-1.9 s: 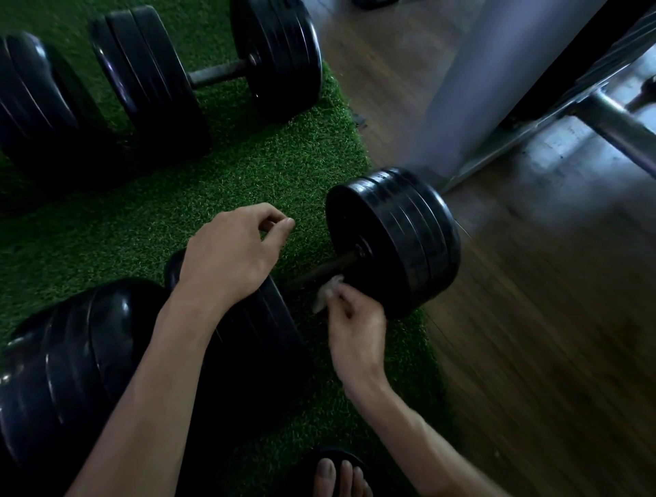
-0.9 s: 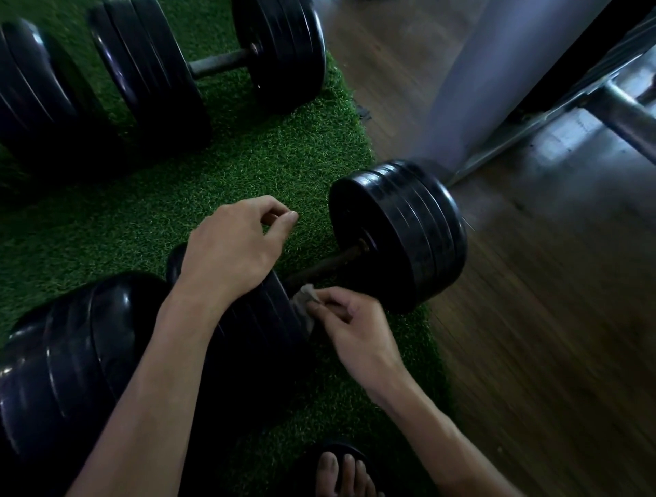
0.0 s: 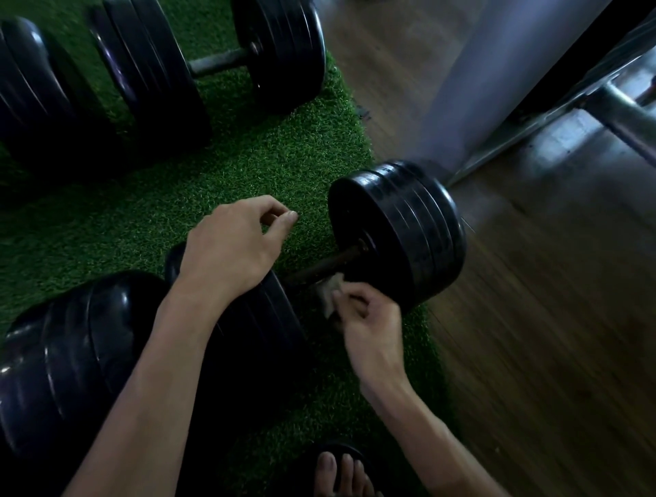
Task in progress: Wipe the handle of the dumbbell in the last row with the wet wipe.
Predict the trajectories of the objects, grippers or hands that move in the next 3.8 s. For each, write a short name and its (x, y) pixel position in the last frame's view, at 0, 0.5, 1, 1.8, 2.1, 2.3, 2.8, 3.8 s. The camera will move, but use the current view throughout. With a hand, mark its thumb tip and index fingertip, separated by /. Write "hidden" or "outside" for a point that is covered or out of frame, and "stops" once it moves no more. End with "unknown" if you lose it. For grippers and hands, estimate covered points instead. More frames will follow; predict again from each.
crumpled white wet wipe: (329, 293) (329, 292) (341, 283) (336, 282) (337, 264) (340, 252) (333, 231) (328, 244)
left hand: (295, 206)/(292, 211) (294, 207)/(291, 212) (296, 206)/(292, 210) (296, 208)/(292, 210) (312, 266)/(333, 227) (336, 268)/(354, 246) (334, 221)/(327, 227) (329, 244)/(330, 251)
right hand: (337, 293)/(328, 289) (337, 290)/(333, 287) (350, 281)/(349, 280) (340, 280)/(341, 276) (343, 263)/(341, 260) (347, 245)/(344, 237) (396, 184)/(388, 171) (381, 188)/(375, 179)

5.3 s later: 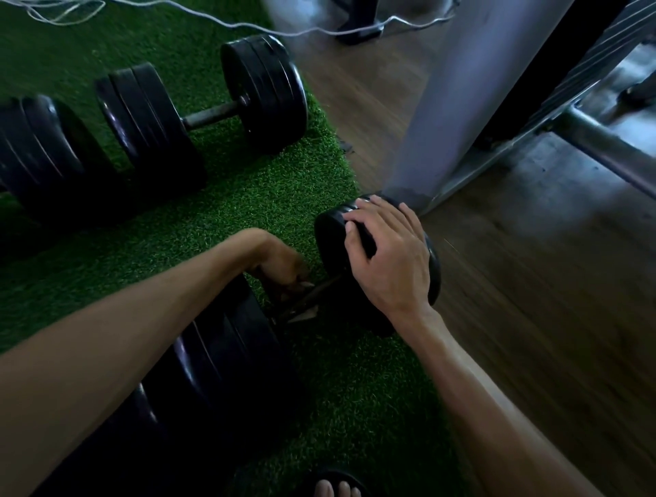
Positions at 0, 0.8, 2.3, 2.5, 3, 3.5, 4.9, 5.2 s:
crumpled white wet wipe: (300, 306) (292, 313) (320, 297) (339, 326) (325, 312) (313, 315) (310, 319) (306, 320)
left hand: (299, 293)/(293, 302) (288, 298)/(281, 305) (298, 278)/(310, 260) (299, 268)/(310, 260) (300, 267)/(306, 263) stops
right hand: (358, 221)/(352, 212) (356, 222)/(351, 213) (328, 294)/(325, 276) (348, 322)/(333, 314) (337, 309)/(323, 303) (319, 311)/(307, 314) (317, 319)/(308, 314) (317, 321)/(307, 312)

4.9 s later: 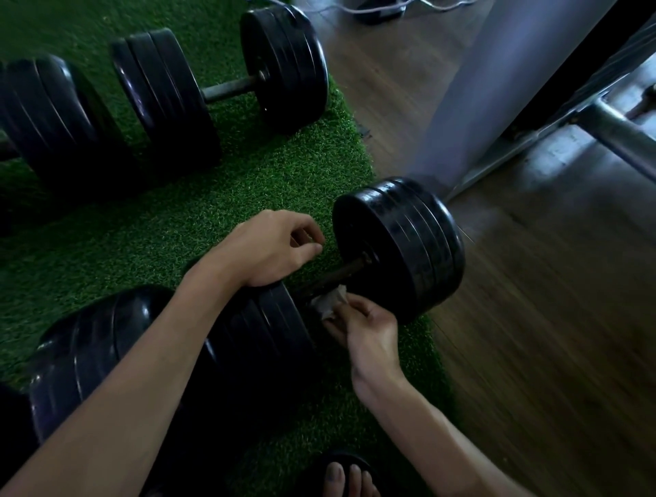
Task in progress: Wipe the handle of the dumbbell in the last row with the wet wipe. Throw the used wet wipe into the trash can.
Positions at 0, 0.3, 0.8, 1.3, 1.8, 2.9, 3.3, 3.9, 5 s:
crumpled white wet wipe: (329, 302) (327, 302) (314, 281) (376, 222) hidden hidden hidden hidden hidden
left hand: (323, 247)/(326, 244) (322, 247)/(324, 243) (317, 245)/(323, 241) (259, 225)/(266, 220) unknown
right hand: (336, 302)/(327, 297) (338, 305)/(328, 295) (324, 280)/(313, 273) (384, 205)/(378, 220) unknown

